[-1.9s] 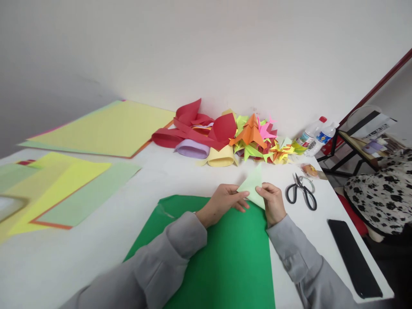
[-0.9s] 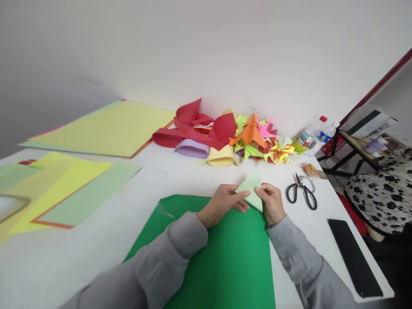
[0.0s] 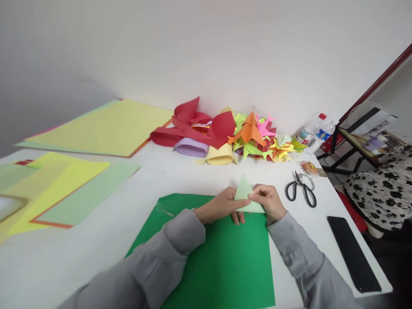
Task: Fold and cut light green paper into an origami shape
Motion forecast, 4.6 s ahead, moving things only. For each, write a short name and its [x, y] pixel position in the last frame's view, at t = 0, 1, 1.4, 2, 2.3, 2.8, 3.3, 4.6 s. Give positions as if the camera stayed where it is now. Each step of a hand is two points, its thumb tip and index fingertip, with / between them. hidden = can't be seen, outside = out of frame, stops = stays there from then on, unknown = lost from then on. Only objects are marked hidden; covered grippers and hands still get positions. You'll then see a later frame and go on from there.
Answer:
light green folded paper triangle: [246, 196] [241, 184] [240, 183] [239, 183] [240, 183] [239, 183] [240, 185] [241, 186]
left hand: [256, 203]/[249, 212] [251, 187]/[252, 190] [249, 185]/[251, 191] [247, 185]/[249, 191] [248, 184]/[249, 191] [247, 184]/[249, 189] [248, 186]/[249, 191] [249, 188]/[245, 199]
right hand: [249, 195]/[253, 200] [249, 190]/[249, 191] unknown

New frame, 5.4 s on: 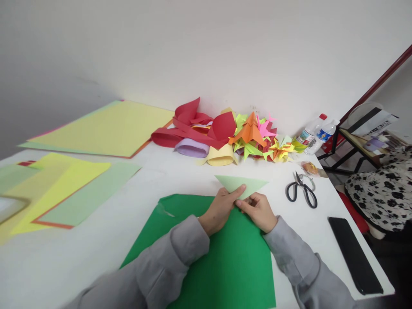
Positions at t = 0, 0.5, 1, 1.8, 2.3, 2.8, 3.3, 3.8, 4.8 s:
left hand: [248, 186]/[248, 195] [249, 188]/[244, 203] [252, 196]/[246, 200] [252, 196]/[245, 204] [250, 189]/[244, 204] [256, 204]/[253, 206] stops
right hand: [236, 202]/[243, 210] [237, 201]/[241, 212] [236, 205]/[238, 212] [238, 204]/[239, 212] [243, 198]/[243, 211] [251, 190]/[254, 209] [251, 190]/[255, 210] [250, 191]/[256, 212] [251, 192]/[260, 213]

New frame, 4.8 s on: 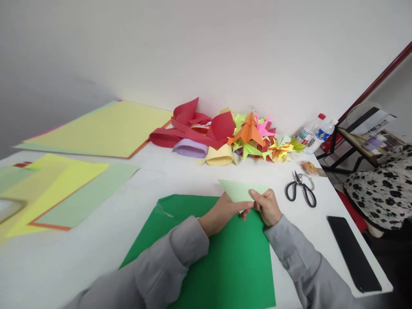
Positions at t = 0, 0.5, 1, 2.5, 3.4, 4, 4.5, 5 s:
right hand: [250, 192]/[260, 212] [253, 189]/[262, 210] [258, 185]/[265, 206] [273, 177]/[268, 204] [267, 180]/[266, 206] [258, 184]/[262, 207] [264, 181]/[262, 208] [250, 190]/[257, 212]

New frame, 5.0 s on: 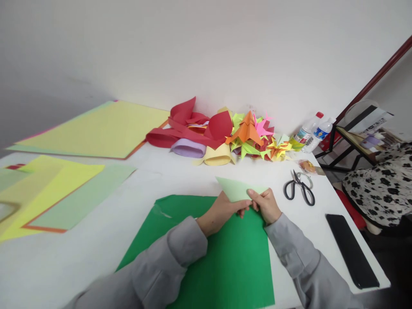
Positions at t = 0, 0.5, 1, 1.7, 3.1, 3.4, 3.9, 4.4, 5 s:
light green folded paper triangle: [239, 190] [241, 189] [248, 184] [253, 182] [249, 184] [248, 185] [247, 185] [245, 186] [241, 185]
left hand: [252, 202]/[248, 204] [252, 200]/[248, 205] [252, 196]/[245, 202] [250, 191]/[239, 192] [251, 199]/[245, 199] [251, 200]/[246, 199] [252, 200]/[246, 200] [253, 200]/[247, 201] [248, 197]/[240, 196]
right hand: [249, 189]/[256, 211] [248, 190]/[256, 210] [253, 185]/[261, 206] [255, 184]/[261, 205] [244, 192]/[251, 205] [245, 192]/[253, 205] [247, 191]/[255, 210] [247, 193]/[256, 210] [258, 183]/[263, 203]

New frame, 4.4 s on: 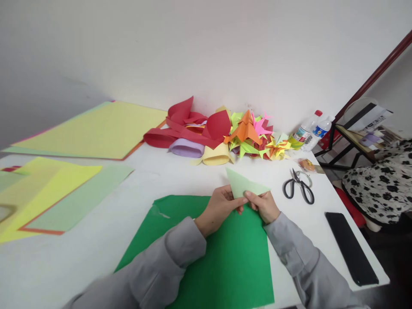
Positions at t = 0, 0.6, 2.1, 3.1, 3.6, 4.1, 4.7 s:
light green folded paper triangle: [243, 185] [240, 184] [243, 184] [244, 181] [245, 177] [242, 176] [247, 179]
left hand: [252, 199]/[246, 200] [247, 197]/[238, 195] [249, 199]/[244, 198] [248, 195]/[244, 191] [247, 191]/[236, 190] [246, 191]/[235, 197] [248, 193]/[243, 196]
right hand: [245, 192]/[255, 209] [257, 182]/[262, 202] [243, 192]/[248, 206] [246, 187]/[250, 201] [246, 187]/[250, 194] [260, 177]/[262, 183] [244, 189]/[246, 197]

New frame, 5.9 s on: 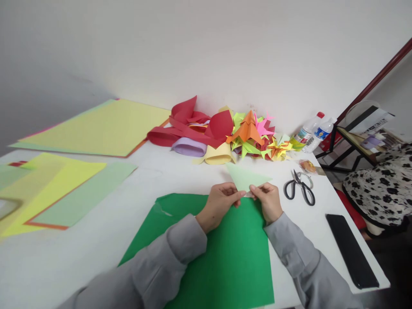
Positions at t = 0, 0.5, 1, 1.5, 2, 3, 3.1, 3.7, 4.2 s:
light green folded paper triangle: [246, 179] [247, 179] [251, 182] [252, 187] [251, 188] [247, 182] [247, 182] [242, 176] [246, 181]
left hand: [250, 193]/[240, 200] [249, 193]/[238, 201] [251, 197]/[241, 205] [254, 203]/[244, 209] [253, 204]/[246, 214] [251, 197]/[244, 208] [251, 197]/[244, 208] [247, 188]/[236, 203] [248, 192]/[241, 201]
right hand: [250, 186]/[254, 193] [267, 176]/[267, 184] [245, 193]/[249, 195] [254, 186]/[256, 186] [257, 183]/[259, 190] [265, 175]/[263, 185] [269, 173]/[264, 178] [239, 198]/[246, 199] [245, 195]/[246, 196]

